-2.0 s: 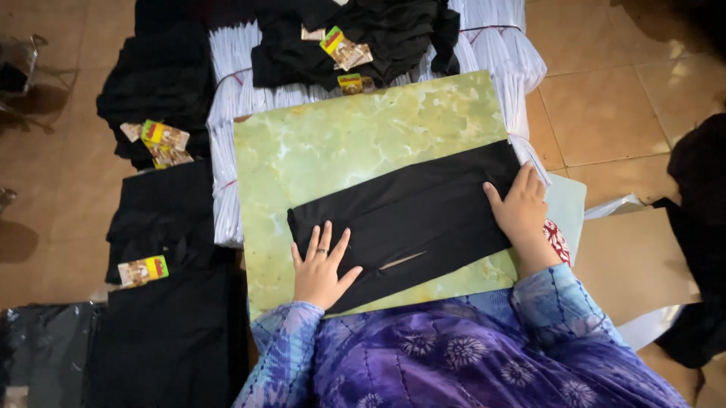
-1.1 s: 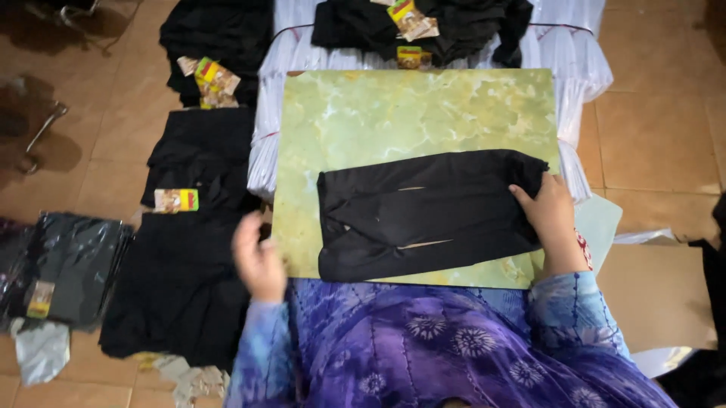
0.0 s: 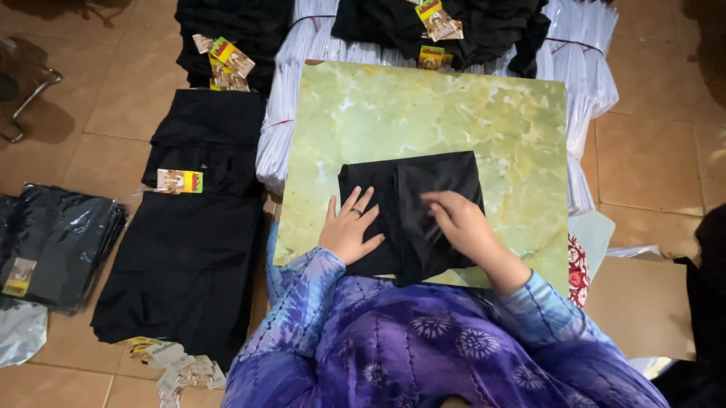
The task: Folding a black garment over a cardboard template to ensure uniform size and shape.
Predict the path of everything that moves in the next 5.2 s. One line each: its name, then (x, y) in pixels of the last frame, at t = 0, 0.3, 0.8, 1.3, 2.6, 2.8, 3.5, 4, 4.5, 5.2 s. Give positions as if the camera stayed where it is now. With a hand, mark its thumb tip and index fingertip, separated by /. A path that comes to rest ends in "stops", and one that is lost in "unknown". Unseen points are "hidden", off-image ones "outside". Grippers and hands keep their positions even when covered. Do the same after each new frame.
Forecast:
left hand: (381, 239)/(377, 209) (370, 233)/(378, 209) (404, 181)/(387, 161) (388, 175)/(382, 165) (327, 231)/(327, 225) (375, 256)/(372, 252) (389, 265)/(384, 260) (382, 266)/(379, 256) (395, 260)/(391, 257) (394, 258)/(386, 257)
right hand: (434, 207)/(423, 197) (437, 242)/(430, 232) (416, 262)/(416, 253) (398, 278)/(399, 264) (397, 270)/(394, 251) (386, 273)/(390, 273) (382, 170)/(382, 166) (379, 170)/(377, 162) (378, 170)/(375, 167) (378, 172)/(376, 168)

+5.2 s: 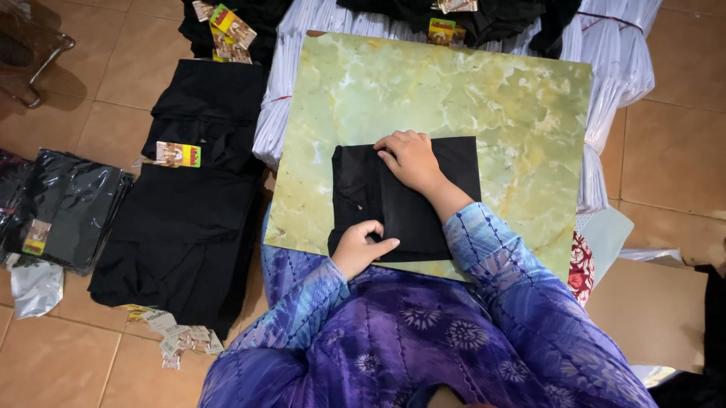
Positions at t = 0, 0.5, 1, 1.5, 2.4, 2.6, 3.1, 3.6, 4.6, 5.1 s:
black garment wrapped around cardboard: (405, 201) (406, 199) (406, 198) (407, 199) (411, 197) (410, 198) (408, 198) (412, 196) (416, 201) (372, 177)
left hand: (392, 242)/(384, 240) (384, 260)/(393, 252) (392, 248)/(392, 236) (392, 262)/(382, 253) (371, 197)/(359, 184) (363, 188)/(359, 191) (357, 201)/(350, 188) (355, 213)/(358, 190) (345, 198)/(340, 183) (301, 204)/(312, 202)
right hand: (380, 152)/(378, 148) (381, 151)/(379, 147) (381, 153)/(380, 148) (379, 154)/(380, 147) (435, 191)/(433, 188) (434, 192)/(432, 190) (430, 193)/(430, 189) (381, 249)/(376, 210) (478, 218)/(477, 196) (474, 177)/(448, 174)

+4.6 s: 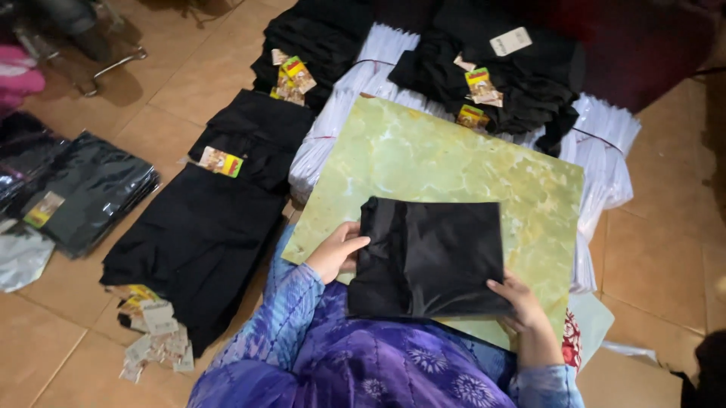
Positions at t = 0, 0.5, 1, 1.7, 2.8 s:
black garment wrapped around cardboard: (429, 258) (395, 227) (273, 81) (267, 140) (267, 140)
left hand: (371, 239)/(366, 226) (330, 236)/(339, 236) (233, 123)/(238, 122) (231, 165)/(207, 154) (239, 212)/(217, 198)
right hand: (485, 284)/(485, 264) (488, 244)/(465, 237) (469, 246)/(442, 239) (468, 255)/(438, 250) (542, 284)/(559, 259)

